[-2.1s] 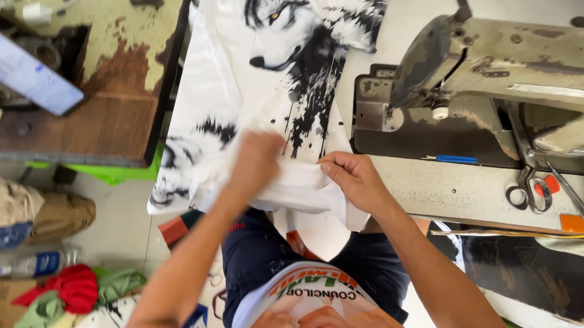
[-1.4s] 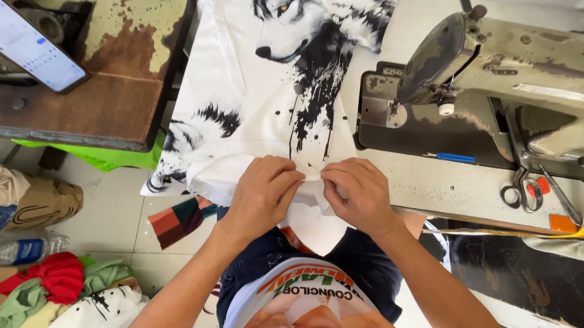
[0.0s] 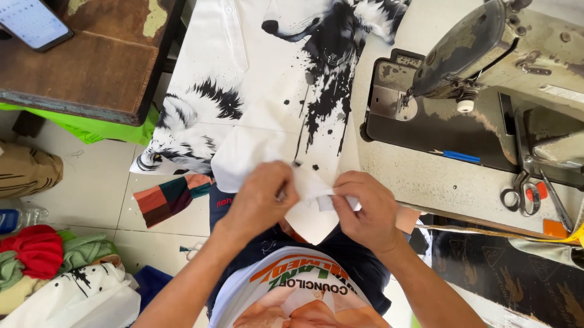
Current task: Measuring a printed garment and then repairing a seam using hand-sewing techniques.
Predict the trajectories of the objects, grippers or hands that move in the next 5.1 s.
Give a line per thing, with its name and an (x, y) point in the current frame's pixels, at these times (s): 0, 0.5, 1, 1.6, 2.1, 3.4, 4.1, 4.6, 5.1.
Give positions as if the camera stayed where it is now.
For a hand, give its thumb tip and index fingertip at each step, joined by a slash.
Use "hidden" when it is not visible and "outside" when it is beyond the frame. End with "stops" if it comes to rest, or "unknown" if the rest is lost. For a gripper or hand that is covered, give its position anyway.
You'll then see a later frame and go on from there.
white wolf-print shirt: (274, 96) (268, 93) (267, 94) (266, 95) (268, 93) (289, 103) (299, 112) (295, 115) (291, 114)
left hand: (293, 182)/(294, 180) (293, 173)/(304, 164) (301, 177)/(312, 168) (308, 171)/(307, 171) (305, 179)/(303, 188) (376, 208)/(372, 188) (332, 203)/(339, 207) (368, 221)/(372, 219) (362, 213)/(365, 215)
right hand: (333, 189)/(335, 192) (327, 170)/(315, 176) (324, 170)/(315, 176) (326, 170)/(318, 175) (328, 162)/(319, 169) (404, 194)/(395, 190) (380, 207)/(383, 207) (378, 215)/(380, 227) (379, 216)/(381, 225)

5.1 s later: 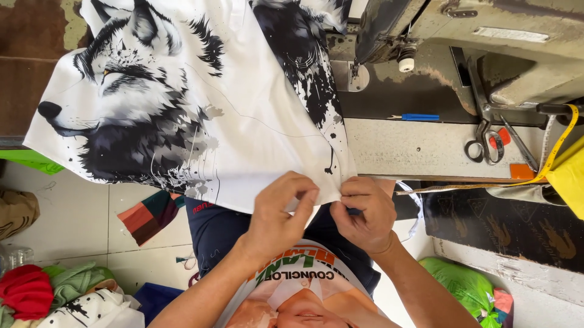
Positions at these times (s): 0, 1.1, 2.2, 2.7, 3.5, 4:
white wolf-print shirt: (224, 102) (217, 99) (208, 95) (208, 86) (201, 86) (203, 85)
left hand: (316, 190)/(318, 192) (308, 195)/(311, 198) (290, 176)/(292, 170) (265, 161)/(275, 143) (260, 127)/(262, 125) (276, 159)/(275, 154)
right hand: (337, 190)/(341, 199) (321, 196)/(324, 204) (302, 174)/(293, 180) (306, 156)/(297, 158) (311, 150)/(306, 152) (292, 171)/(288, 154)

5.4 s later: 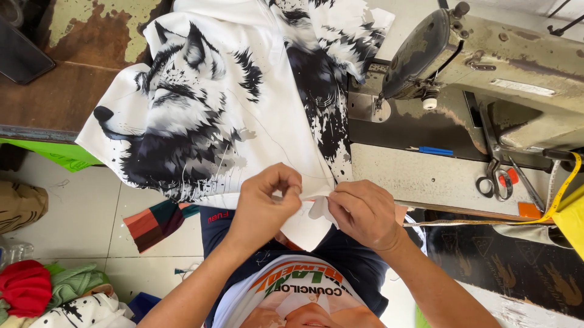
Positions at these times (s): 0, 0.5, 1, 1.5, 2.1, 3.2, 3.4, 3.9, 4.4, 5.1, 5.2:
white wolf-print shirt: (254, 114) (251, 114) (254, 114) (260, 97) (279, 99) (261, 102) (261, 103) (262, 104) (262, 105) (270, 97) (272, 96)
left hand: (295, 194)/(299, 193) (295, 182)/(302, 178) (304, 191)/(303, 206) (243, 80)/(215, 61) (325, 160)/(332, 167) (330, 190)/(324, 175) (319, 189)/(323, 187) (307, 188)/(318, 185) (315, 177)/(318, 183) (278, 133)/(286, 136) (217, 92)/(222, 97)
right hand: (329, 190)/(331, 196) (328, 188)/(330, 194) (327, 191)/(330, 195) (351, 174)/(345, 170) (352, 177)/(343, 178) (346, 185)/(338, 188) (338, 195)/(331, 195) (331, 190)/(325, 190) (333, 186)/(323, 183) (330, 176)/(325, 160) (335, 172)/(331, 158)

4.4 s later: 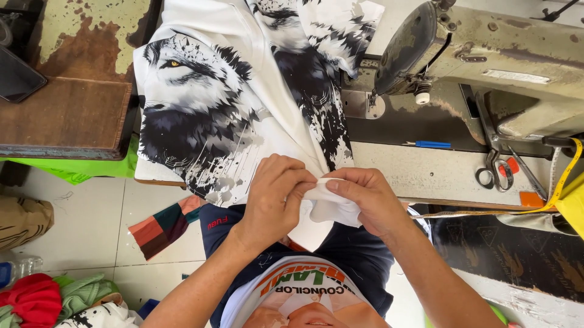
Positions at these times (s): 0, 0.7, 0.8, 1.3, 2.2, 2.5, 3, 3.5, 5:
white wolf-print shirt: (254, 108) (260, 99) (262, 97) (250, 105) (258, 105) (255, 107) (255, 108) (252, 108) (259, 98)
left hand: (311, 177)/(314, 182) (270, 134)/(279, 137) (206, 97)/(212, 102) (168, 148)/(166, 148) (287, 167)/(297, 172) (287, 171)/(292, 160) (299, 181)/(297, 183) (297, 185)/(288, 187) (286, 165)/(296, 161)
right hand: (330, 185)/(321, 182) (326, 175)/(320, 158) (331, 170)/(327, 156) (357, 155)/(350, 152) (291, 180)/(290, 170) (298, 175)/(296, 185) (305, 182)/(307, 199) (304, 182)/(313, 204) (298, 176)/(310, 189)

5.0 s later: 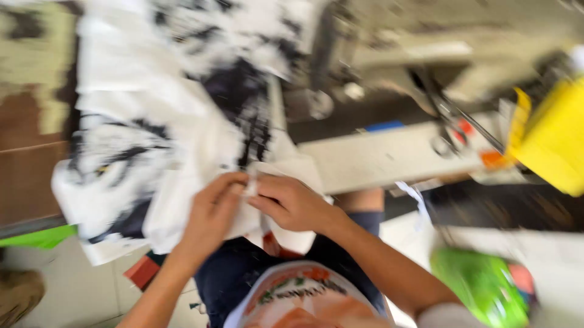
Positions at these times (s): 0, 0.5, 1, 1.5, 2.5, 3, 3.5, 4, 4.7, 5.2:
white wolf-print shirt: (187, 128) (202, 132) (200, 154) (200, 152) (217, 149) (224, 150) (226, 149) stops
large metal scissors: (443, 117) (443, 117) (434, 100) (406, 139) (326, 247) (330, 244) (334, 245) (348, 273) (351, 269) (370, 241)
left hand: (237, 187)/(248, 179) (275, 207)/(276, 201) (296, 233)/(270, 209) (275, 224)/(278, 219) (294, 227)/(303, 237) (306, 233)/(309, 237) (306, 229)/(308, 242) (307, 230)/(308, 243) (308, 223)/(308, 239) (306, 220)/(306, 237)
right hand: (248, 197)/(265, 207) (402, 120)/(398, 112) (427, 96)/(435, 92) (398, 189)/(383, 180) (309, 251)/(319, 255) (312, 248)/(322, 255) (317, 241)/(319, 246) (315, 248)/(317, 252) (320, 242)/(321, 244) (328, 228)/(329, 222)

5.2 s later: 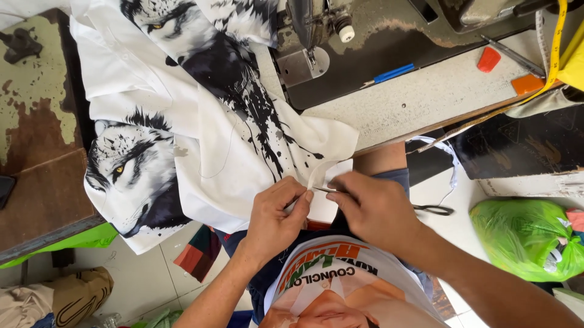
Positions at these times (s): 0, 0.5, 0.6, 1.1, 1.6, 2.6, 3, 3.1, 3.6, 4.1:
white wolf-print shirt: (212, 126) (212, 126) (212, 124) (182, 115) (180, 129) (184, 142) (186, 141) (187, 139) (185, 139) (180, 139)
large metal scissors: (379, 200) (379, 195) (369, 217) (457, 107) (436, 66) stops
left hand: (308, 189)/(310, 206) (306, 187)/(308, 204) (309, 188)/(310, 205) (260, 139)/(261, 140) (262, 181)/(269, 176) (274, 200)/(273, 201) (269, 196)/(273, 201) (255, 191)/(259, 190) (288, 198)/(277, 184) (260, 186)/(271, 184)
right hand: (334, 194)/(335, 188) (331, 189)/(330, 184) (329, 201)/(328, 197) (379, 86)/(375, 71) (296, 185)/(288, 196) (286, 202)/(285, 199) (282, 196)/(280, 195) (287, 196)/(285, 198) (292, 191)/(285, 197) (280, 185)/(274, 177)

